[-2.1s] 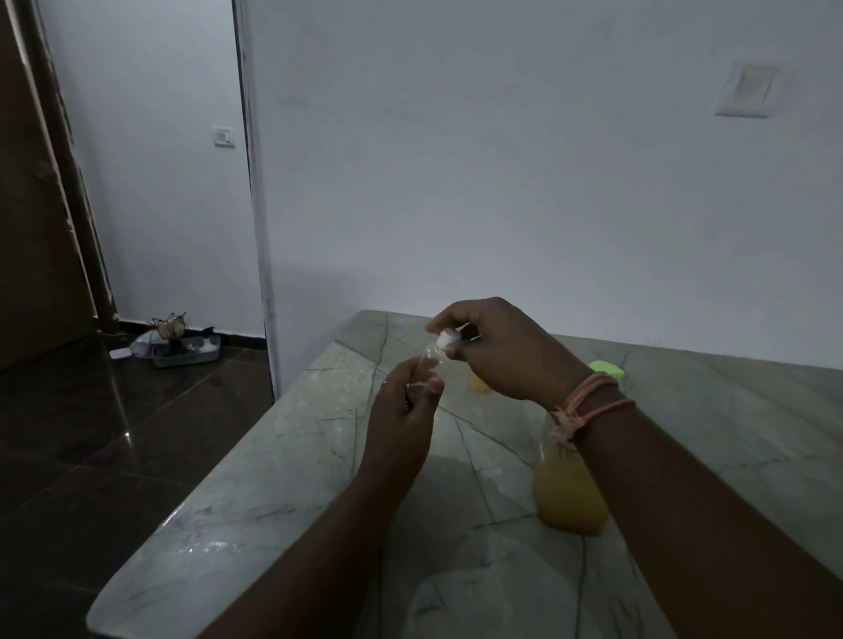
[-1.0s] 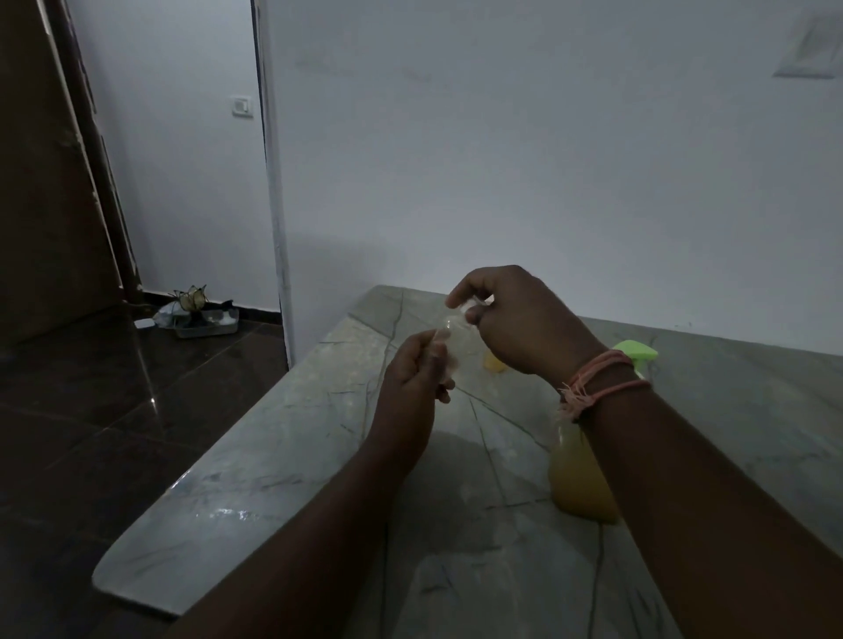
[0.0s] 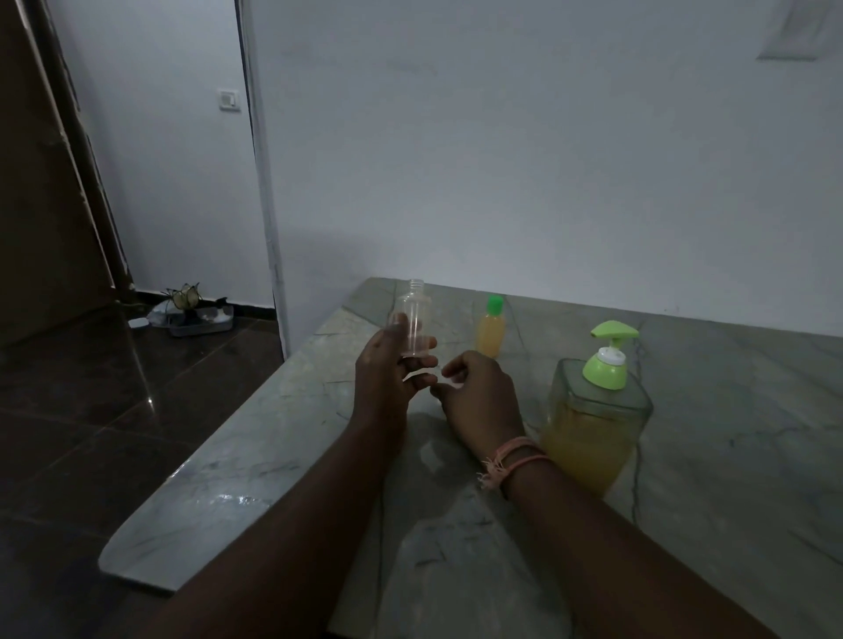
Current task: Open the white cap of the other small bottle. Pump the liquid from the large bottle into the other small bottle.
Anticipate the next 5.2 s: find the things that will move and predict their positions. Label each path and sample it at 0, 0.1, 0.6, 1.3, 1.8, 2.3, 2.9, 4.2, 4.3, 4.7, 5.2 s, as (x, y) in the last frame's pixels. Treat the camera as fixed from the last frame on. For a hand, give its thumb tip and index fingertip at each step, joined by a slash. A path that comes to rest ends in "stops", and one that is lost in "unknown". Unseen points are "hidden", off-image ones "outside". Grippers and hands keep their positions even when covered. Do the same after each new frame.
small clear plastic bottle: (414, 321) (415, 320) (484, 337) (518, 360) (524, 363) (528, 357) stops
left hand: (402, 318)/(421, 327) (404, 318)/(423, 326) (467, 336)/(484, 342) (509, 362)/(516, 358) (529, 370)/(520, 361) (536, 366)/(525, 355) (537, 371)/(524, 353) (503, 347)/(524, 341) stops
right hand: (437, 380)/(445, 369) (446, 353)/(450, 345) (564, 249)/(552, 258) (605, 262)/(570, 290) (561, 269)/(543, 319) (571, 286)/(555, 304) (573, 296)/(560, 302) (577, 292)/(566, 302) (578, 305)/(564, 321) (576, 303)/(569, 303) (576, 304)/(568, 307)

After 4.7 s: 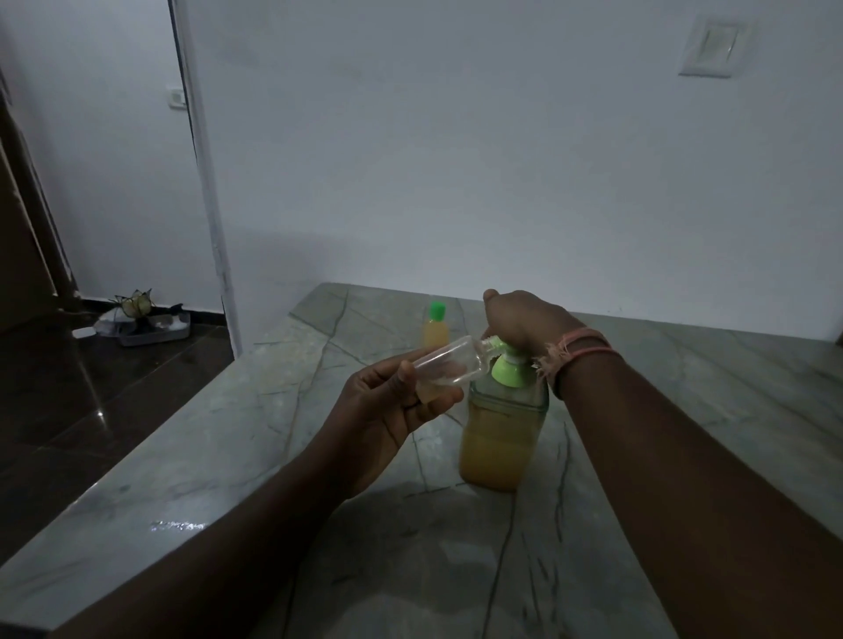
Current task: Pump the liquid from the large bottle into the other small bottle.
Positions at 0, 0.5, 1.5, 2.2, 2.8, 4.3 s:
right hand: (504, 308)/(500, 308) (503, 309)/(499, 312) (489, 288)/(494, 299) (503, 307)/(498, 313) (495, 293)/(495, 295) (507, 312)/(497, 303)

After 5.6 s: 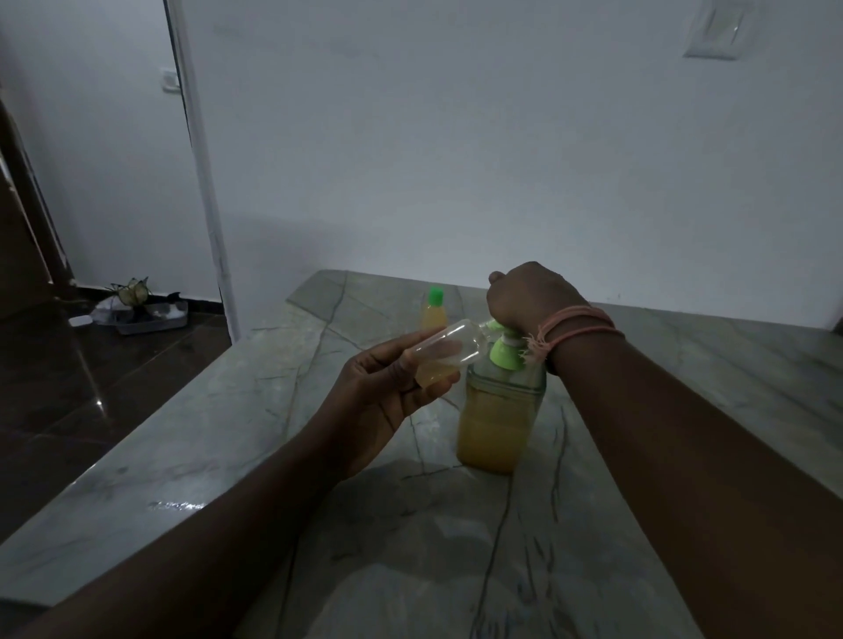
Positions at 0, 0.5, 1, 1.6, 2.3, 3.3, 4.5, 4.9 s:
right hand: (502, 287)/(501, 289) (501, 281)/(505, 287) (494, 271)/(506, 286) (493, 274)/(507, 291) (487, 273)/(506, 286) (488, 267)/(505, 284) (488, 274)/(504, 287) (489, 278)/(507, 291)

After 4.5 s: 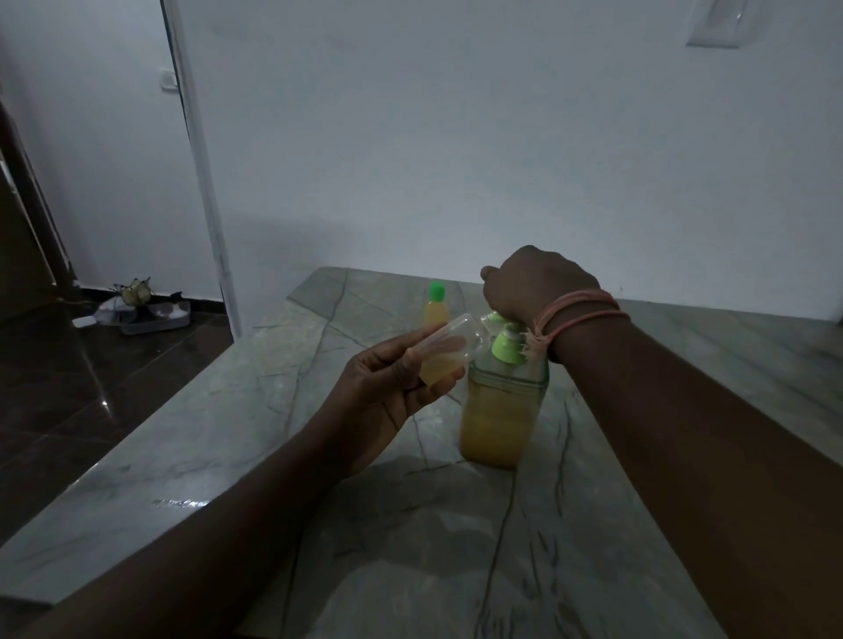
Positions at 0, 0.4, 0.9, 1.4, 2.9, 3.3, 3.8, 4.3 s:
right hand: (489, 269)/(506, 281) (490, 272)/(509, 285) (497, 276)/(514, 288) (494, 267)/(516, 285) (492, 272)/(510, 294) (491, 276)/(512, 292) (490, 286)/(510, 298) (486, 281)/(506, 302)

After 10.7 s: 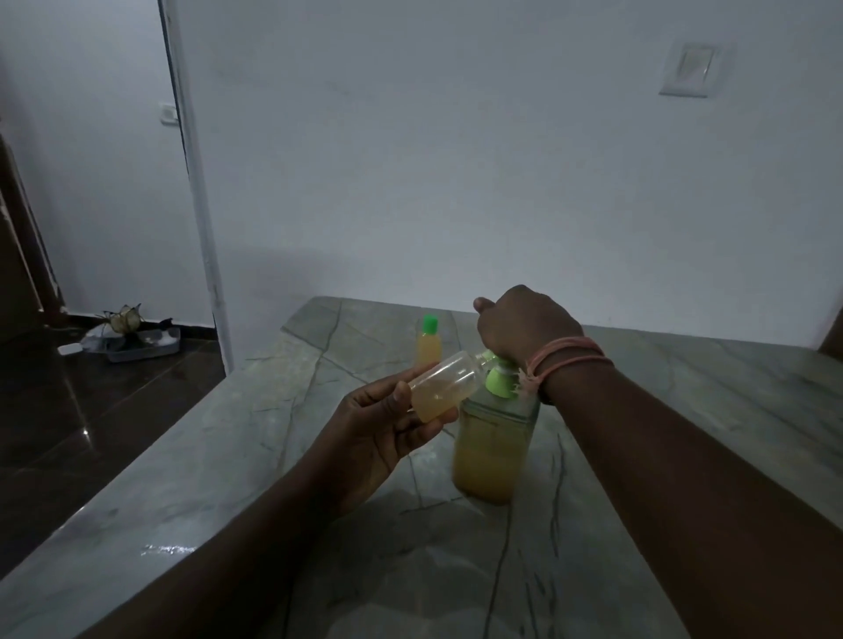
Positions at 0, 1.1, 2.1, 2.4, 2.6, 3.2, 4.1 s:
small clear plastic bottle: (445, 386) (446, 384) (445, 384) (448, 384) (446, 382) (456, 389) (465, 401)
left hand: (413, 381)/(442, 363) (417, 382)/(446, 364) (415, 378)/(442, 360) (420, 384)/(444, 362) (426, 387)/(444, 360) (443, 398)/(456, 372) (459, 414)/(469, 379)
right hand: (482, 300)/(499, 315) (480, 302)/(508, 315) (480, 310)/(502, 322) (474, 306)/(503, 323) (480, 290)/(497, 313) (497, 302)/(480, 325) (491, 308)/(492, 337)

